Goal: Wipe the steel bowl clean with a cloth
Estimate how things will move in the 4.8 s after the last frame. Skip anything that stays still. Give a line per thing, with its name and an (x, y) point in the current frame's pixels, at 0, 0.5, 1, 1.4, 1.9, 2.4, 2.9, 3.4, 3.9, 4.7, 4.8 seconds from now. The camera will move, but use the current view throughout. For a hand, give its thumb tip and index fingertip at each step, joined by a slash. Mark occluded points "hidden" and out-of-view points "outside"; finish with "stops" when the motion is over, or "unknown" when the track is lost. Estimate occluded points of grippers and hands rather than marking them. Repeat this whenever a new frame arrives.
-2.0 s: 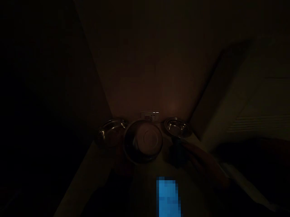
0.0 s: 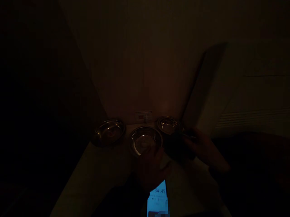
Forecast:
steel bowl: (145, 142) (145, 142) (145, 142) (145, 142) (145, 142) (145, 142) (138, 142) (138, 141) (139, 140) (141, 141) (141, 141)
dark teal cloth: (178, 148) (167, 162) (158, 161) (158, 156) (150, 160) (163, 136) (139, 146) (142, 152) (138, 150) (145, 151) (143, 151)
right hand: (182, 136)/(182, 134) (177, 133)/(176, 121) (176, 145)/(170, 136) (171, 150)/(166, 132) (160, 160)/(153, 143) (156, 132)/(154, 129) (136, 146)/(134, 140) (138, 152)/(135, 149) (130, 154)/(132, 150) (139, 160)/(144, 158) (136, 158)/(141, 156)

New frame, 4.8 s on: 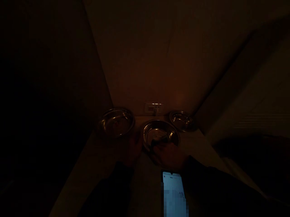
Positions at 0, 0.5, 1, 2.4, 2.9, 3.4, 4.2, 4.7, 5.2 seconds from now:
dark teal cloth: (158, 148) (157, 149) (151, 149) (159, 149) (157, 149) (157, 149) (157, 151) (156, 149) (151, 149)
left hand: (143, 133)/(144, 132) (143, 133)/(145, 130) (142, 137)/(143, 129) (143, 136)/(144, 129) (142, 134)/(143, 129) (140, 133)/(141, 128) (143, 135)/(140, 128) (141, 134)/(140, 128) (145, 140)/(143, 131)
right hand: (151, 156)/(154, 153) (151, 154)/(154, 152) (145, 150)/(148, 149) (153, 155)/(155, 154) (152, 156)/(154, 155) (153, 158)/(155, 156) (155, 156)/(158, 156) (153, 158)/(155, 156) (146, 153)/(147, 151)

